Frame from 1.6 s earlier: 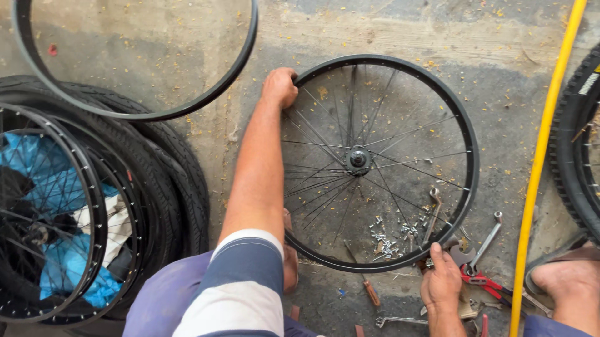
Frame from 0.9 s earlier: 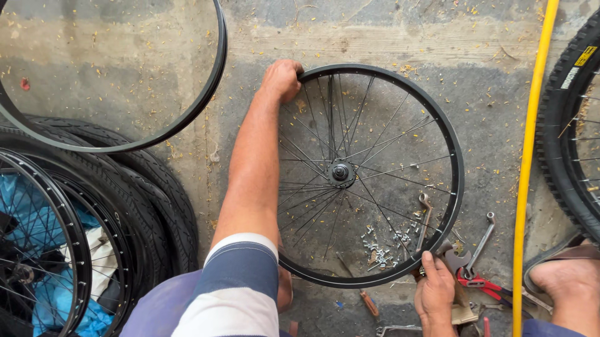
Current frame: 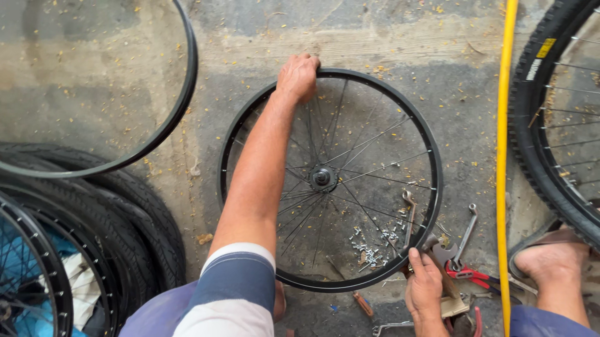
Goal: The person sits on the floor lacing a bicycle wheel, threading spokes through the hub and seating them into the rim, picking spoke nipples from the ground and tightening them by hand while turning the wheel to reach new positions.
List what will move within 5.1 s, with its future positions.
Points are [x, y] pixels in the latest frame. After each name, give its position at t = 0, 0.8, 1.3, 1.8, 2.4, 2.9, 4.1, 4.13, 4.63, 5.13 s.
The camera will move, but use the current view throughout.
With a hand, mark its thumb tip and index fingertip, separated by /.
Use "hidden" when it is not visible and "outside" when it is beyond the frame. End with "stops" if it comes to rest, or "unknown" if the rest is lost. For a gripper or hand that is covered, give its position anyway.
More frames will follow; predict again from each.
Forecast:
black partly laced bicycle wheel: [327, 179] [325, 182] [323, 183] [323, 183] [323, 183] [325, 184] [326, 179] [326, 179] [328, 180] [315, 178]
left hand: [307, 77]/[318, 69] [334, 75]/[342, 73] [328, 81]/[343, 71] [332, 78]/[341, 74] [364, 85]/[375, 88] [404, 111]/[409, 116] [275, 76]/[279, 74] [272, 78]/[276, 75] [270, 90]/[269, 85] unknown

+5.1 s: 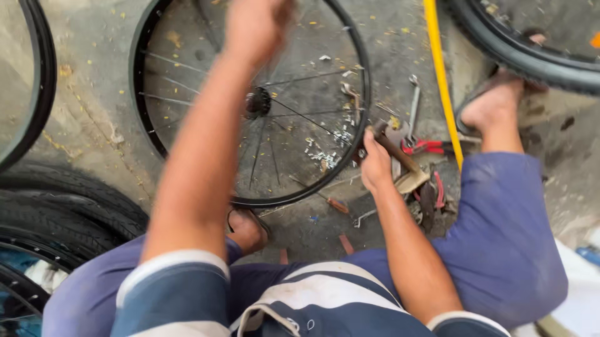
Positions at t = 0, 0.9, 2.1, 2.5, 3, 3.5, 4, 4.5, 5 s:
black partly laced bicycle wheel: [253, 97] [264, 101] [268, 109] [267, 120] [260, 113] [256, 101] [268, 121] [273, 142] [274, 140]
screwdriver with orange-brown handle: [323, 197] [323, 197] [323, 197] [323, 197] [323, 197] [353, 210] [400, 230] [393, 260] [384, 249]
right hand: [370, 134]/[356, 134] [352, 145]/[348, 149] [352, 139]/[342, 144] [348, 168]/[343, 163] [346, 170]/[345, 161] [334, 192]/[333, 188] [402, 240]/[405, 228] [394, 261]/[395, 253] [384, 252]/[385, 241]

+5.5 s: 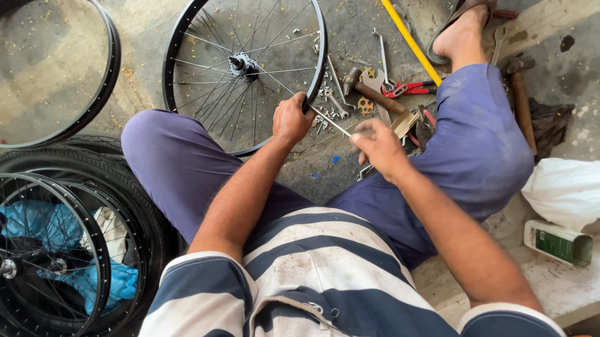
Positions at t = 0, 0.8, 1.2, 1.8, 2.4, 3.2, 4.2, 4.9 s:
screwdriver with orange-brown handle: [346, 133] [346, 132] [341, 130] [345, 130] [349, 133] [348, 155] [342, 135] [342, 135]
left hand: [313, 110]/[306, 107] [315, 111]/[307, 105] [319, 112]/[295, 78] [317, 114]/[297, 75] [321, 117]/[301, 76] [313, 132]/[315, 95] [303, 149]/[301, 142] [247, 96]/[240, 93]
right hand: [353, 139]/[355, 133] [354, 144]/[356, 133] [352, 139]/[353, 134] [355, 143]/[358, 132] [356, 137]/[355, 133] [356, 159]/[346, 145] [327, 154]/[330, 122] [322, 114]/[326, 111]

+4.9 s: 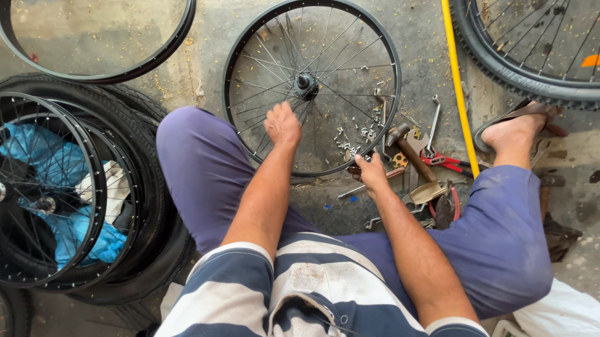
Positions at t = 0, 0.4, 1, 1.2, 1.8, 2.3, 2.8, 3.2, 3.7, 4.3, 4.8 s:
left hand: [294, 113]/[288, 108] [304, 123]/[301, 121] [338, 135]/[334, 133] [332, 132]/[326, 127] [334, 129]/[324, 124] [325, 129]/[328, 120] [306, 106]/[303, 108] [274, 91]/[276, 96] [286, 97]/[283, 99] [324, 147]/[318, 145] [320, 134]/[317, 132]
right hand: [356, 156]/[360, 154] [354, 157]/[360, 157] [355, 152]/[355, 163] [357, 151]/[354, 161] [348, 156]/[348, 163] [348, 154]/[349, 159] [343, 160]/[347, 163] [337, 165]/[342, 170] [341, 160]/[345, 163] stops

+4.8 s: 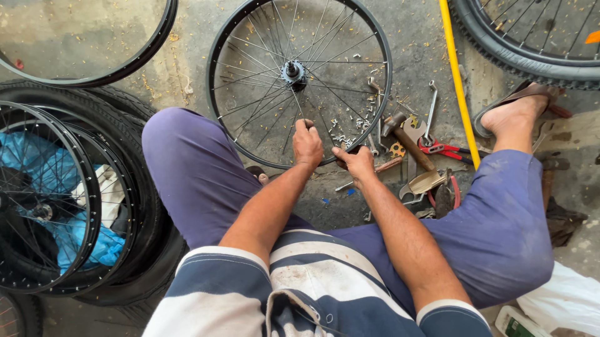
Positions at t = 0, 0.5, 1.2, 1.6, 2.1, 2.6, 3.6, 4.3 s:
black partly laced bicycle wheel: [297, 76] [295, 82] [296, 87] stops
left hand: [314, 127]/[311, 124] [339, 144]/[334, 145] [356, 143]/[353, 143] [363, 141]/[362, 144] stops
right hand: [334, 149]/[341, 152] [338, 164]/[346, 156] [363, 149]/[366, 150] [375, 155]/[375, 151] [374, 153]/[384, 147] [372, 152]/[383, 148] [377, 153]/[379, 147] [366, 160]/[370, 159]

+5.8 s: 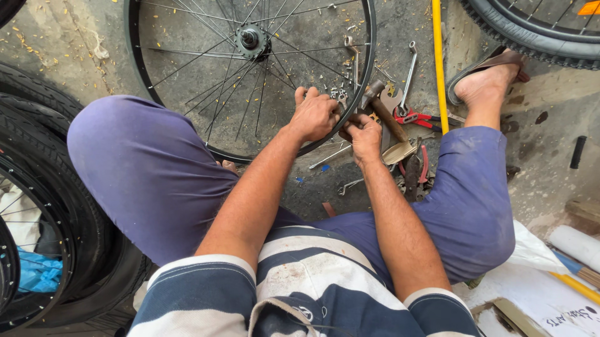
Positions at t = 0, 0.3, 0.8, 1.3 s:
left hand: [336, 117]/[334, 117] [336, 117]/[333, 117] [329, 93]/[310, 80] [325, 121]/[322, 121]
right hand: [344, 121]/[344, 118] [342, 121]/[343, 119] [346, 119]/[345, 115] [357, 110]/[358, 104]

